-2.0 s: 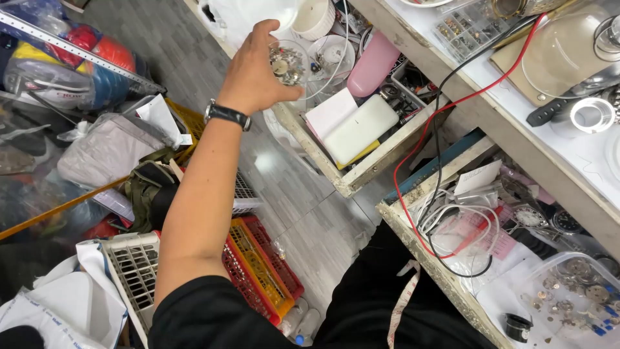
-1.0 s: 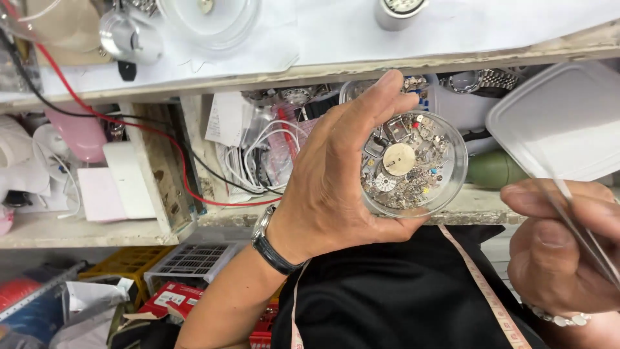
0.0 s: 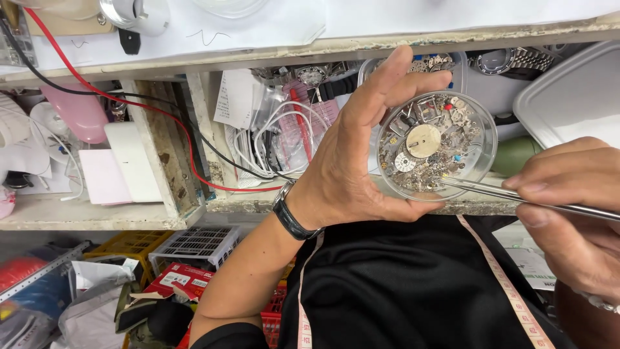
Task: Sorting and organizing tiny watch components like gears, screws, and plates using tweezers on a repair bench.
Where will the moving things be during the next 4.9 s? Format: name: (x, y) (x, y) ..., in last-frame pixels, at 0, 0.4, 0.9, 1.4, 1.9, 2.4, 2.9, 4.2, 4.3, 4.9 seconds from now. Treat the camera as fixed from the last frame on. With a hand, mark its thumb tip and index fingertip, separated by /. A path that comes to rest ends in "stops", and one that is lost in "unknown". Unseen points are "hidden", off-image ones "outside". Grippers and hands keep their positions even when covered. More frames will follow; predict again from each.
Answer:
round clear dish of watch parts: (437, 146) (438, 149) (439, 149) (442, 150) (437, 148) (435, 149) (426, 151) (406, 138) (406, 140) (412, 147)
metal tweezers: (542, 202) (545, 177) (550, 192) (542, 188) (530, 191) (531, 188) (547, 177) (523, 164) (520, 170) (496, 188)
left hand: (452, 205)/(404, 53) (457, 212)/(398, 60) (456, 211)/(398, 53) (454, 213)/(391, 52) (451, 215)/(388, 52) (443, 212)/(382, 61) (441, 213)/(373, 68) (426, 208)/(350, 55) (427, 208)/(350, 56) (428, 217)/(351, 64)
right hand: (529, 206)/(530, 193) (531, 181)/(540, 166) (542, 198)/(542, 185) (536, 197)/(538, 183) (530, 200)/(529, 186) (539, 197)/(539, 183) (524, 185)/(523, 175) (525, 172)/(526, 160) (520, 180)/(520, 165) (478, 198)/(474, 177)

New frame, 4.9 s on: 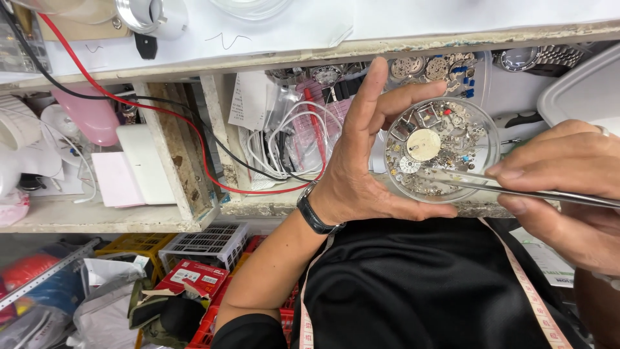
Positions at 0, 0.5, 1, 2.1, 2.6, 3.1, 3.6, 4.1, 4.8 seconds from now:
round clear dish of watch parts: (442, 150) (442, 149) (446, 151) (438, 144) (439, 143) (440, 142) (423, 137) stops
metal tweezers: (528, 191) (520, 192) (521, 184) (540, 170) (553, 169) (557, 181) (554, 183) (555, 184) (526, 181)
left hand: (455, 221)/(380, 63) (452, 217)/(379, 62) (457, 215)/(388, 73) (452, 212)/(367, 65) (454, 213)/(362, 63) (455, 204)/(353, 83) (452, 198)/(332, 71) (453, 192)/(330, 72) (455, 193)/(341, 79)
right hand: (507, 201)/(503, 179) (507, 205)/(509, 182) (489, 187)/(495, 168) (530, 176)/(533, 159) (537, 173)/(548, 156) (520, 175)/(538, 161) (524, 178)/(546, 164) (522, 168)/(546, 160) (489, 148)/(497, 149)

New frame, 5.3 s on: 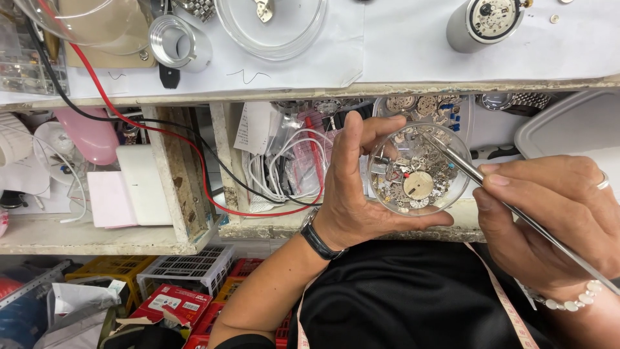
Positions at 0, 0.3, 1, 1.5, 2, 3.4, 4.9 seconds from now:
round clear dish of watch parts: (419, 169) (421, 168) (425, 168) (429, 168) (426, 153) (341, 150) (352, 169)
metal tweezers: (518, 213) (527, 216) (518, 218) (516, 218) (575, 172) (546, 178) (557, 180)
clear round petri dish lid: (271, 17) (271, 17) (271, 17) (271, 17) (271, 17) (271, 17) outside
left hand: (447, 219)/(351, 117) (447, 220)/(351, 117) (448, 219)/(352, 117) (449, 219)/(356, 117) (426, 202)/(402, 116) (346, 187)/(331, 148) (279, 88)/outside
right hand: (482, 184)/(497, 183) (487, 185)/(501, 181) (478, 189)/(489, 187) (479, 187)/(485, 188) (561, 170)/(581, 164) (546, 181)/(555, 175) (536, 171)/(544, 164)

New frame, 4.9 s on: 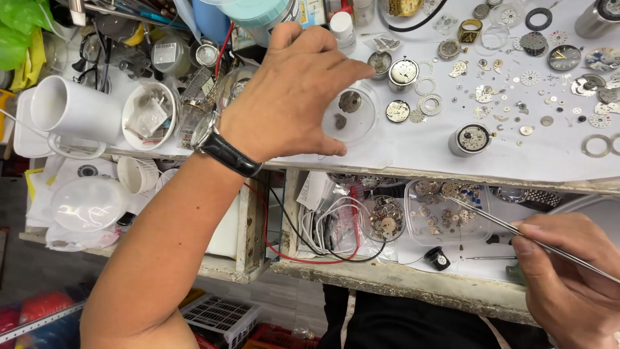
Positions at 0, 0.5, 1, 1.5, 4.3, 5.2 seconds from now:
metal tweezers: (538, 242) (540, 244) (542, 246) (533, 242) (484, 180) (484, 123)
clear round petri dish lid: (347, 111) (353, 105) (355, 93) (354, 84) (348, 80) (331, 93)
round watch movement plate: (350, 101) (366, 94) (381, 71) (384, 69) hidden (347, 62)
left hand: (342, 158)/(367, 73) (351, 151)/(369, 84) (364, 135)/(378, 69) (360, 142)/(377, 52) (394, 128)/(340, 46) (359, 115)/(314, 58)
right hand: (523, 235)/(526, 229) (530, 241)/(534, 234) (524, 242)/(531, 233) (512, 235)/(520, 227) (493, 207)/(490, 177) (481, 137)/(479, 109)

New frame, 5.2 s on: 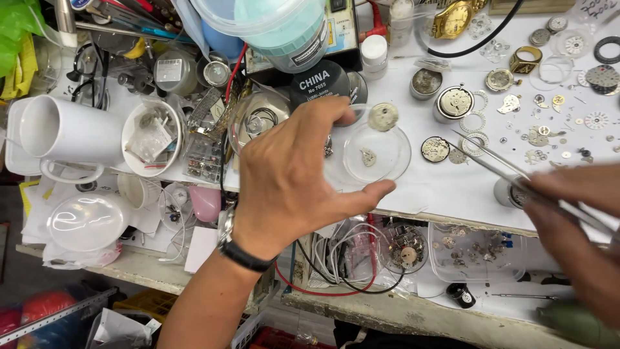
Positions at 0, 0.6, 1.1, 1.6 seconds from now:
metal tweezers: (541, 192) (452, 95) (456, 94) (445, 105)
clear round petri dish lid: (360, 147) (317, 155) (319, 158) (315, 159)
round watch movement plate: (383, 117) (337, 130) (340, 134) (335, 137)
left hand: (393, 177)/(345, 117) (353, 186)/(293, 137) (353, 190)/(296, 141) (350, 192)/(294, 144)
right hand: (535, 208)/(536, 175) (417, 107)/(409, 96) (417, 104)/(410, 97) (417, 105)/(400, 104)

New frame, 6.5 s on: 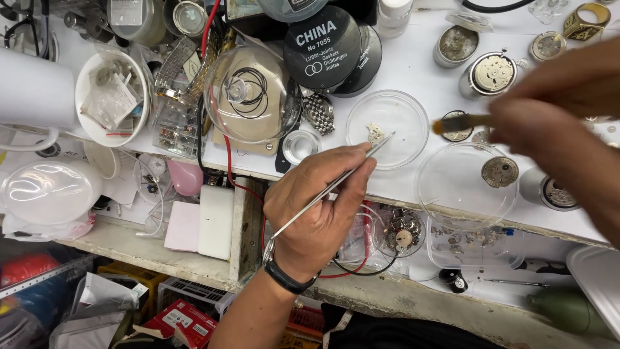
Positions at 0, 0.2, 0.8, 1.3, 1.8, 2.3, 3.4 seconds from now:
small wooden-handled brush: hidden (429, 92) (436, 91) (464, 86) (438, 99) stops

